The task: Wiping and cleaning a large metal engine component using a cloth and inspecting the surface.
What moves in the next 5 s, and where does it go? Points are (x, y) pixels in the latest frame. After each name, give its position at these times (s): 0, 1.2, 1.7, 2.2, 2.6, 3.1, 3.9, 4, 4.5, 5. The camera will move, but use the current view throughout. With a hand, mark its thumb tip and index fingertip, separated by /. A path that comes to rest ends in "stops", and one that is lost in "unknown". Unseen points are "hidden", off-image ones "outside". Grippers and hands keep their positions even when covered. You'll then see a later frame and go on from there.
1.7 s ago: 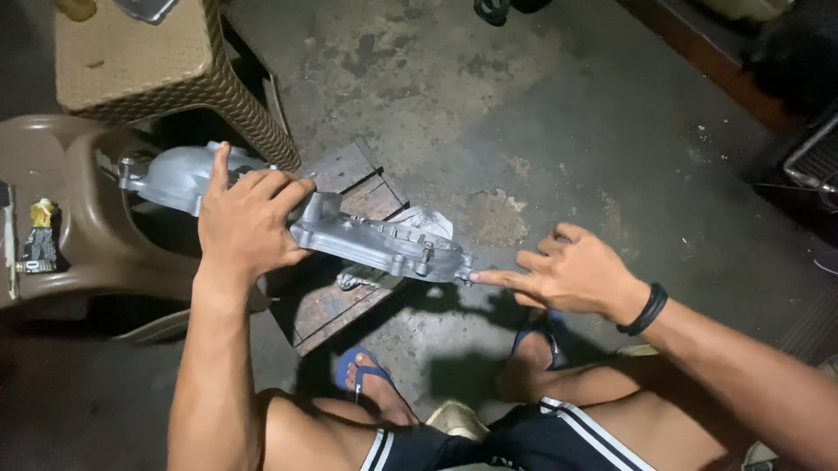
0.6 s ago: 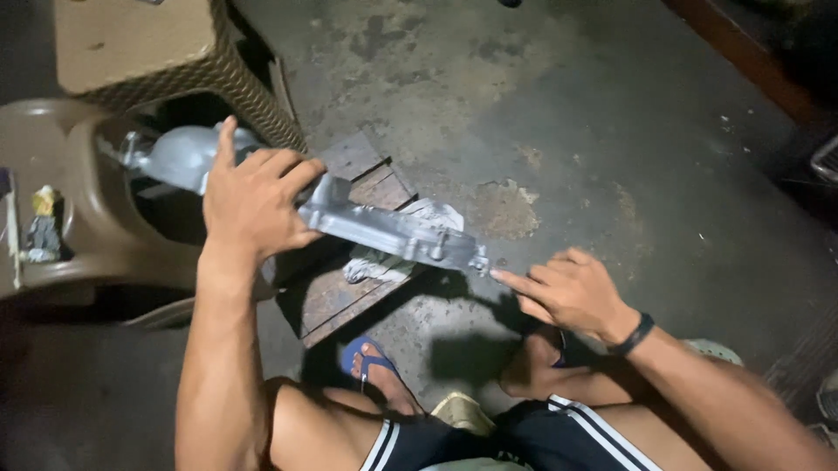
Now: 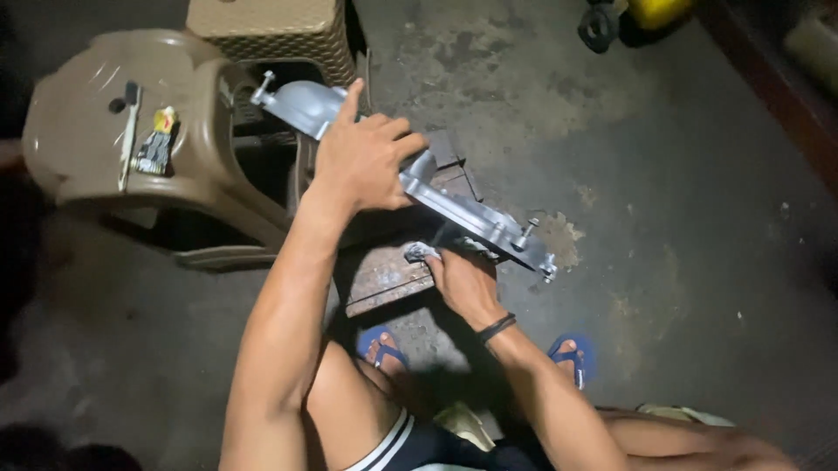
stained white cloth: (439, 253) (591, 342) (569, 211) (556, 212) (559, 215) (550, 215) (542, 215) (541, 218) (546, 237) (551, 204)
left hand: (418, 187)/(419, 146) (391, 210)/(407, 153) (414, 206)/(412, 150) (417, 205)/(418, 148) (426, 199)/(421, 146) (418, 195)/(414, 150) (414, 199)/(415, 149) (417, 203)/(414, 151) (410, 203)/(411, 151) (421, 196)/(417, 142)
right hand: (428, 259)/(436, 267) (607, 331)/(615, 336) (542, 270)/(540, 261) (550, 257)/(551, 257) (543, 243)/(543, 240) (549, 261)/(559, 262) (540, 253)/(539, 246) (535, 254)/(537, 250) (544, 246)/(550, 248) (523, 248)/(521, 241)

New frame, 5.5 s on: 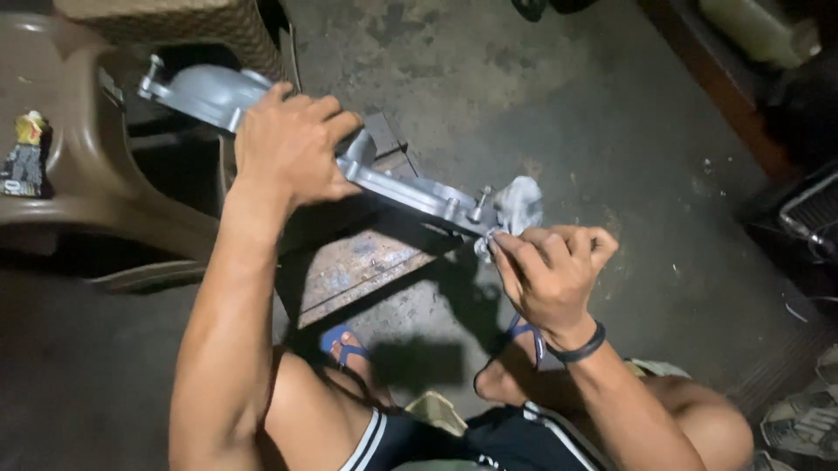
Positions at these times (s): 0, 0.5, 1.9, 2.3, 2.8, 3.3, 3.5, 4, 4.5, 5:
stained white cloth: (516, 209) (488, 194) (518, 198) (513, 219) (510, 213) (529, 276) (545, 280) (514, 277) (512, 286) (521, 298)
left hand: (371, 188)/(357, 118) (377, 179)/(355, 124) (365, 188)/(352, 129) (358, 193)/(353, 126) (349, 193)/(347, 131) (360, 199)/(349, 135) stops
right hand: (492, 239)/(502, 242) (461, 226)/(462, 219) (500, 230)/(489, 223) (528, 229)/(527, 228) (511, 238)/(508, 235) (512, 240)/(515, 239) (512, 244)/(522, 241) (522, 242)/(521, 238) (508, 260)/(531, 273) (516, 264)/(531, 271)

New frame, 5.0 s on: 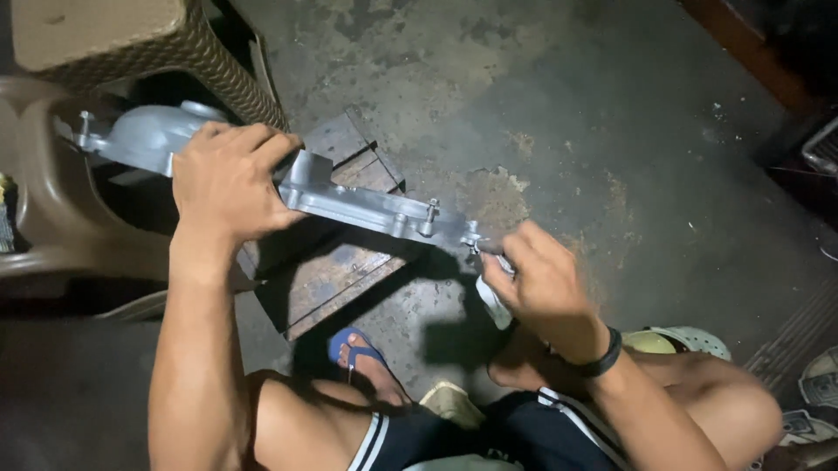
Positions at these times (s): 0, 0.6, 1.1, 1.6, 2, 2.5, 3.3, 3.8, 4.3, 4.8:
silver metal engine cover: (281, 182) (286, 178) (287, 175) (287, 204) (282, 218) (281, 207) (280, 213) stops
stained white cloth: (492, 292) (476, 251) (488, 247) (506, 270) (474, 235) (476, 225) (505, 235) (479, 262) (477, 237) (486, 258)
left hand: (316, 212)/(297, 147) (326, 184)/(295, 140) (330, 179)/(302, 132) (318, 230)/(297, 167) (309, 229)/(295, 179) (322, 235)/(298, 167) (298, 220)/(292, 184) (317, 236)/(296, 174) stops
right hand: (483, 257)/(500, 263) (470, 244)/(475, 245) (480, 260)/(488, 261) (529, 245)/(546, 255) (485, 270)/(476, 271) (469, 270)/(465, 267) (511, 238)/(512, 233) (471, 251)/(482, 250) (477, 250)/(476, 250) (480, 256)/(486, 243)

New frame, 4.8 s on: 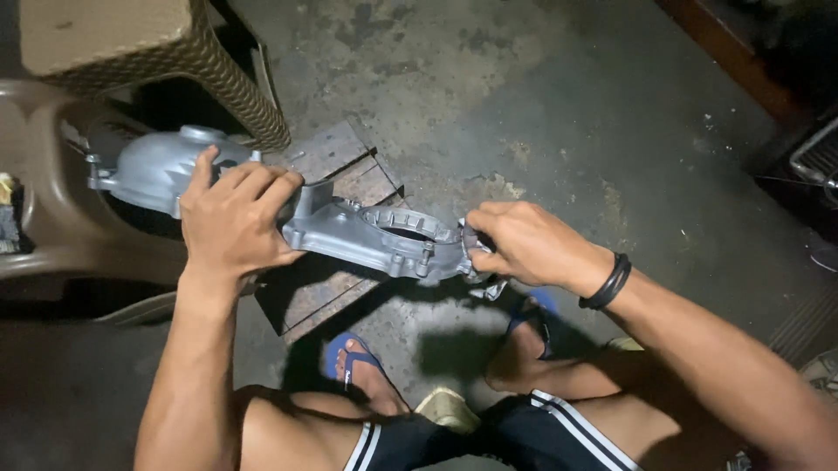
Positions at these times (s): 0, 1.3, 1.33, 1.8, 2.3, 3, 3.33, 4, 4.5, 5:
silver metal engine cover: (283, 216) (282, 209) (279, 209) (280, 208) (278, 204) (278, 205) (271, 207) (263, 201) (275, 199) (282, 200)
stained white cloth: (482, 259) (441, 209) (438, 213) (458, 230) (440, 226) (454, 237) (434, 230) (431, 229) (452, 235) (461, 232)
left hand: (317, 236)/(296, 180) (310, 219)/(299, 178) (309, 219)/(299, 178) (308, 215)/(299, 179) (318, 222)/(298, 178) (311, 218)/(299, 177) (311, 215)/(297, 179) (296, 204)/(298, 174) (309, 222)/(298, 174) (313, 213)/(301, 172)
right hand: (476, 256)/(482, 244) (432, 247)/(432, 244) (441, 246)/(441, 243) (462, 245)/(468, 240) (432, 243)/(436, 238) (424, 243)/(429, 238) (448, 253)/(437, 247) (415, 243)/(406, 230) (425, 250)/(432, 238) (437, 238)/(439, 234)

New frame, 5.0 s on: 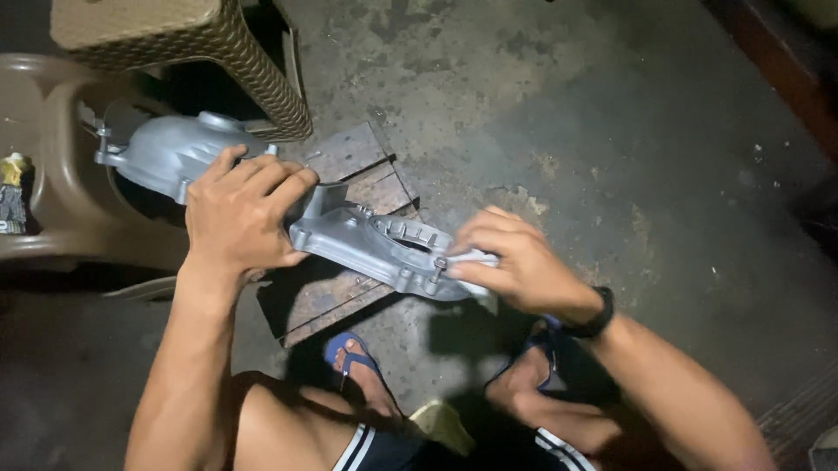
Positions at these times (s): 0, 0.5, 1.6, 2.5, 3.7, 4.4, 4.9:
silver metal engine cover: (288, 209) (289, 215) (330, 236) (338, 240) (322, 240) (312, 241) (315, 239)
stained white cloth: (474, 266) (469, 255) (590, 261) (457, 290) (433, 268) (427, 269) (452, 246)
left hand: (319, 225)/(311, 181) (317, 244)/(302, 183) (350, 291)/(321, 244) (390, 283)/(360, 252) (352, 264)/(354, 251) (343, 261)/(347, 256) (342, 258)/(349, 254)
right hand: (447, 270)/(450, 263) (478, 255)/(476, 245) (633, 238)/(635, 226) (464, 266)/(464, 261) (448, 238)/(460, 242) (436, 246)/(442, 250) (454, 231)/(461, 240)

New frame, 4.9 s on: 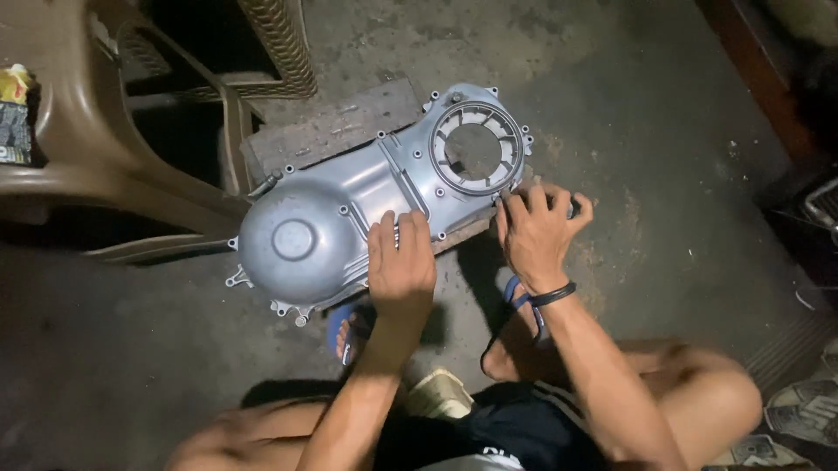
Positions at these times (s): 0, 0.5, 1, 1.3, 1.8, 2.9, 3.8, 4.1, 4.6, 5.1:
stained white cloth: (503, 216) (508, 217) (481, 254) (514, 209) (503, 210) (485, 219) (466, 222) (462, 223) (485, 220) (495, 237)
left hand: (411, 218)/(415, 214) (416, 232)/(417, 214) (413, 236)/(417, 215) (415, 236)/(418, 215) (417, 220)/(418, 215) (414, 232)/(417, 213) (416, 238)/(418, 213) (415, 236)/(416, 213) (421, 229)/(421, 211) (424, 222)/(420, 212)
right hand: (507, 200)/(512, 210) (502, 206)/(506, 205) (506, 220)/(506, 215) (508, 200)/(510, 201) (495, 233)/(478, 208) (471, 253)/(469, 208) (448, 245)/(443, 196) (442, 246)/(443, 198) (478, 242)/(460, 200) (497, 213)/(475, 196)

